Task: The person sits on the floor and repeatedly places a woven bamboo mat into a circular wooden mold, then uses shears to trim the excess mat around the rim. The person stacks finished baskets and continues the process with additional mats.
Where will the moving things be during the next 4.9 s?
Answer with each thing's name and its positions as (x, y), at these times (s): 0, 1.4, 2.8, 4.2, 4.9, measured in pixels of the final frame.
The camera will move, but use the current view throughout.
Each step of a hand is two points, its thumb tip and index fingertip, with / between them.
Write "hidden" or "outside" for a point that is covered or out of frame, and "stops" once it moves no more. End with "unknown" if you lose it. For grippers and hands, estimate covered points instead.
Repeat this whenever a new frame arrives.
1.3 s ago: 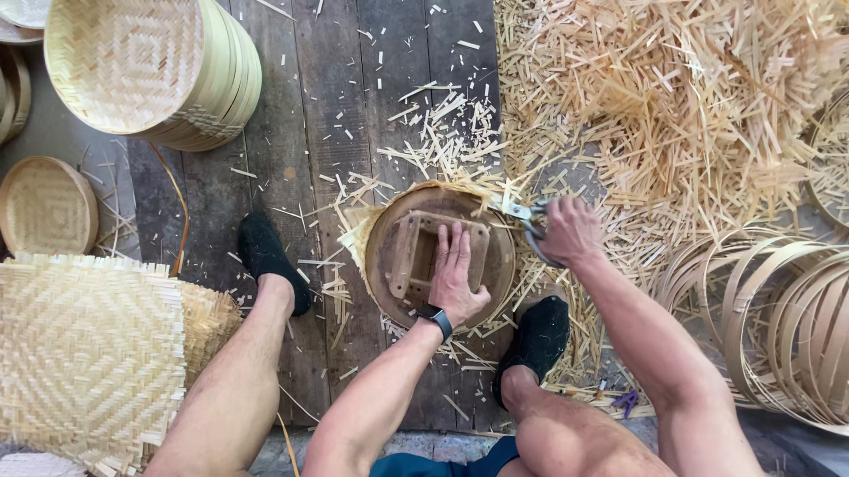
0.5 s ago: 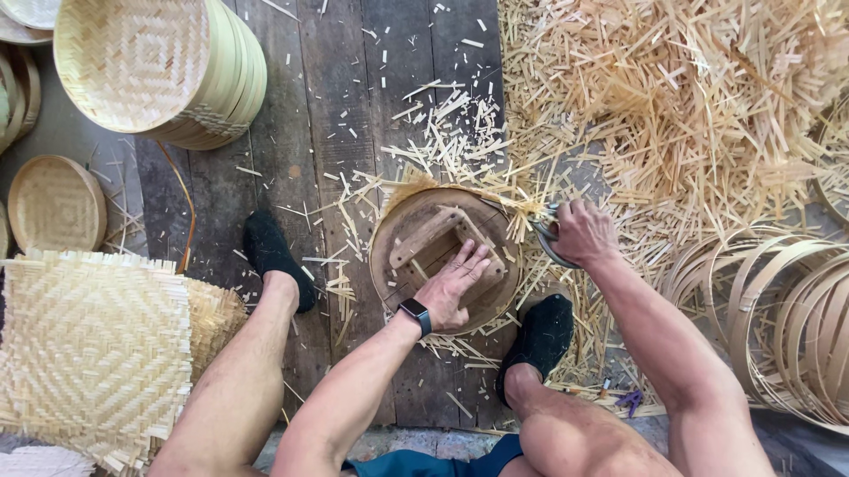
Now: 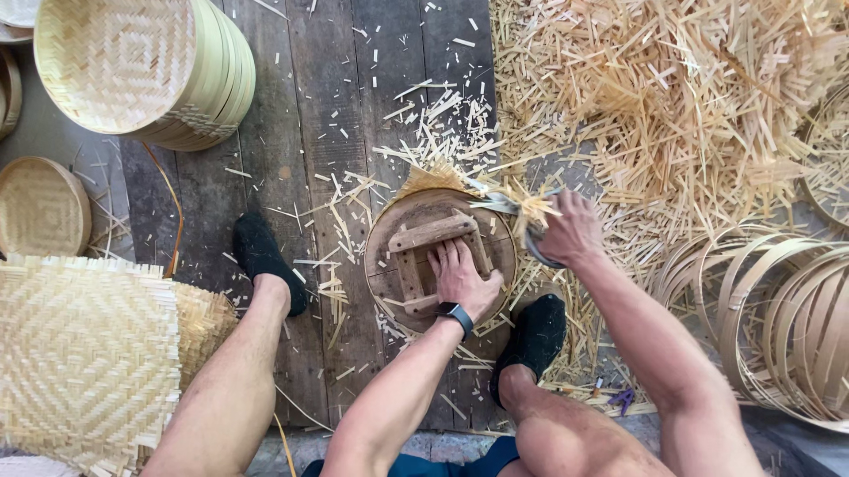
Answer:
metal shears: (520, 211) (508, 206) (628, 202) stops
round wooden mold: (440, 261) (446, 266) (446, 262) (499, 241) (479, 244)
round woven bamboo basket: (440, 260) (447, 266) (448, 261) (493, 224) (392, 218)
left hand: (500, 276)/(455, 240) (450, 329)/(475, 274) (394, 215)/(387, 223) (447, 287)/(434, 244) (294, 185)/(318, 197)
right hand: (534, 229)/(554, 202) (516, 224)/(543, 194) (515, 285)/(517, 285) (556, 219)/(502, 217) (532, 233)/(493, 230)

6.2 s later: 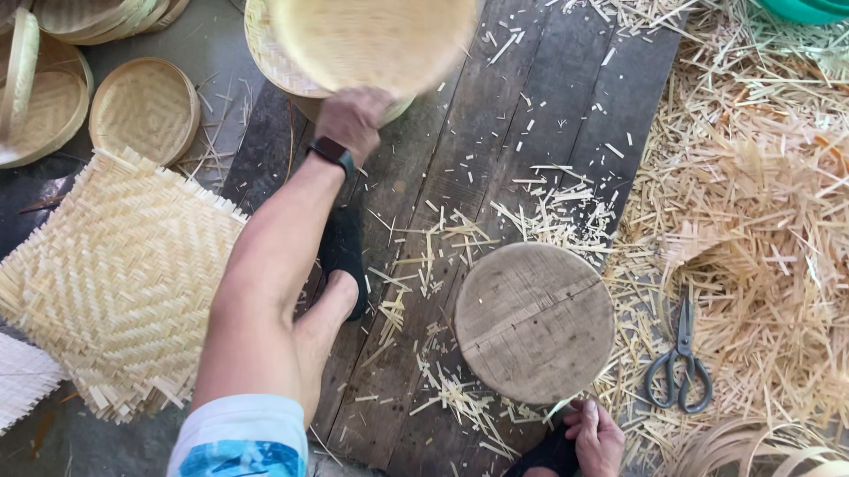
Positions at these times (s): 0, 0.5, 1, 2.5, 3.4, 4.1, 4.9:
round wooden mold: (535, 322) (537, 320) (534, 304) hidden hidden hidden hidden
round woven bamboo basket: (374, 20) outside (453, 476) stops
woven bamboo mat: (122, 278) (122, 278) (130, 265) (509, 306) (524, 311) (506, 286) (509, 276)
left hand: (372, 103)/(385, 99) (341, 89)/(351, 85) (237, 328)/(156, 269) (438, 286)/(426, 280) (457, 300)/(444, 293) (502, 360)/(507, 293) (495, 346)/(503, 289)
right hand: (590, 400)/(575, 399) (589, 392)/(576, 391) (574, 366)/(557, 374) (573, 363)/(587, 354) (509, 360)/(525, 320) outside outside

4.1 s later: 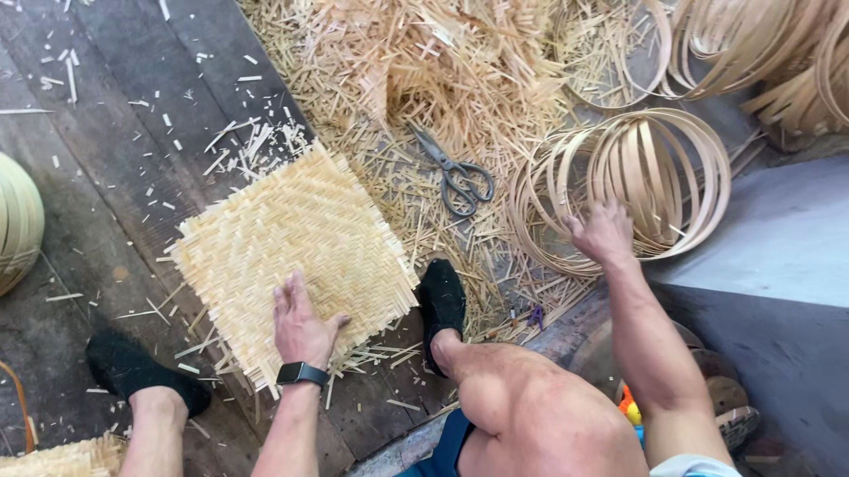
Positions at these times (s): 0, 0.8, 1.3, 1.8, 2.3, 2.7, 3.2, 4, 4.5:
bamboo hoop: hidden (622, 174) (823, 119) (323, 183) (313, 216) (332, 224) (320, 199) (285, 285) (229, 295)
left hand: (347, 316)/(293, 271) (336, 311)/(295, 269) (330, 295)/(290, 262) (168, 238)/(214, 223) (167, 279)/(200, 285) (186, 277)/(202, 294) (272, 310)/(277, 291) (283, 325)/(289, 304) (263, 319)/(269, 301)
right hand: (568, 218)/(584, 207) (623, 215)/(629, 202) (657, 204)/(658, 202) (440, 175)/(451, 139) (423, 110)/(421, 158) (430, 117)/(445, 161) (439, 137)/(423, 153) (352, 329)/(349, 323) (415, 176)/(441, 191)

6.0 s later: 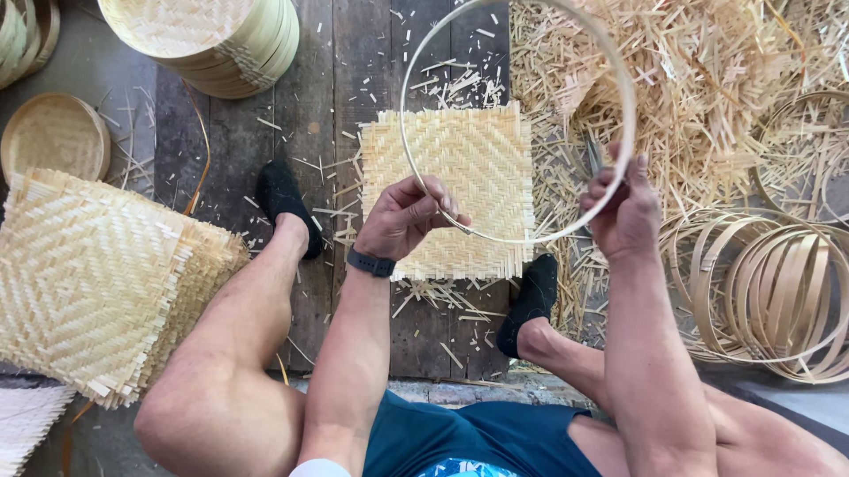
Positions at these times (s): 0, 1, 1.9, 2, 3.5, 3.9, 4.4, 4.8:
bamboo hoop: (517, 117) outside hidden hidden hidden hidden hidden hidden
bamboo hoop: hidden hidden hidden hidden (534, 182) (524, 180) (499, 203) (477, 193)
left hand: (431, 200)/(440, 194) (445, 150)/(461, 153) (423, 160)/(426, 162) (426, 163)/(429, 163) (411, 121)/(418, 150) (396, 132)/(410, 159) (392, 133)/(397, 160) (371, 126)/(388, 151)
right hand: (644, 151)/(608, 149) outside unknown

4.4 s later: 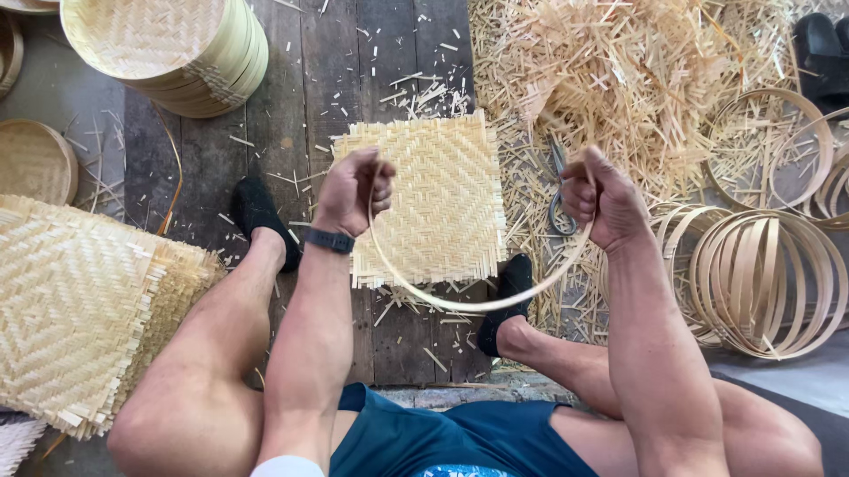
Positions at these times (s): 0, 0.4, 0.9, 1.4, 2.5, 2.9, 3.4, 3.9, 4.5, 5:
woven bamboo mat: (422, 200) (422, 200) (422, 200) (422, 200) (418, 198) (424, 197) (423, 199) (427, 219) (430, 209) (430, 217)
bamboo hoop: (482, 207) (461, 199) (424, 201) (422, 204) (424, 209) (434, 216) (431, 223) (430, 237) stops
left hand: (371, 143)/(377, 169) (349, 137)/(368, 161) (349, 213)/(339, 195) (351, 217)/(341, 205) (355, 221)/(348, 212) (414, 145)/(417, 142) (410, 145)/(414, 149) (413, 153)/(413, 159) (366, 144)/(357, 138) (362, 179)/(367, 209)
right hand: (594, 149)/(571, 178) (570, 146)/(558, 176) (490, 194)/(493, 182) (492, 198)/(496, 188) (490, 200)/(492, 192) (397, 285)/(387, 246) (427, 143)/(428, 138) (463, 154)/(471, 178) (374, 145)/(394, 158) (367, 157)/(392, 159)

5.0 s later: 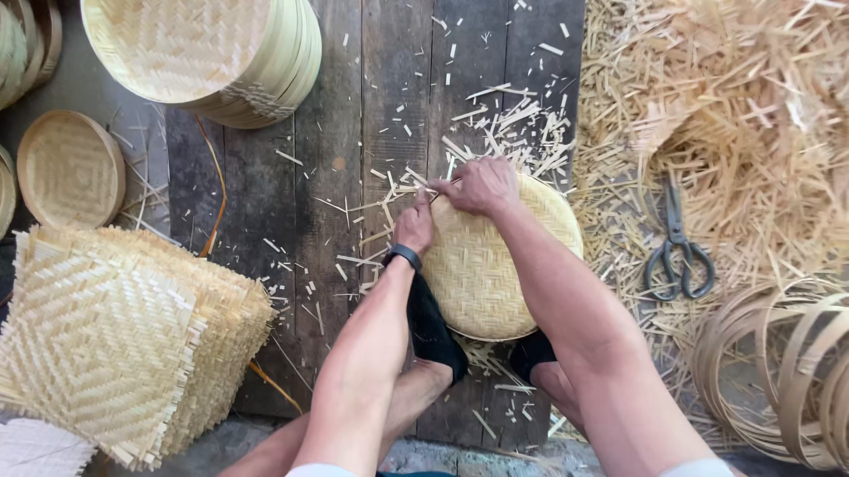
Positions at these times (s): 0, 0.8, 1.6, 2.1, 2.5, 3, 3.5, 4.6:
metal shears: (675, 241) (675, 241) (675, 241) (675, 241) (675, 241) (638, 302) (604, 278) (582, 246)
round wooden mold: hidden hidden (503, 255) (499, 277) (502, 281) (494, 267) stops
woven bamboo mat: (496, 254) (492, 253) (498, 252) (496, 273) (500, 278) (493, 262) stops
bamboo hoop: (495, 258) (486, 239) (501, 253) (497, 275) (499, 280) (491, 264) stops
left hand: (422, 193)/(424, 220) (397, 219)/(396, 228) (414, 225)/(420, 220) (479, 283)/(449, 245) (511, 270)/(469, 236) (534, 298)/(530, 245) (531, 303)/(536, 249) (489, 326)/(534, 291)
right hand: (433, 185)/(462, 184) (614, 294)/(617, 282) (596, 247)/(573, 246) (521, 267)/(527, 222) (619, 265)/(638, 253) (620, 314)/(633, 314) (605, 289)/(624, 290) (598, 259)/(617, 241)

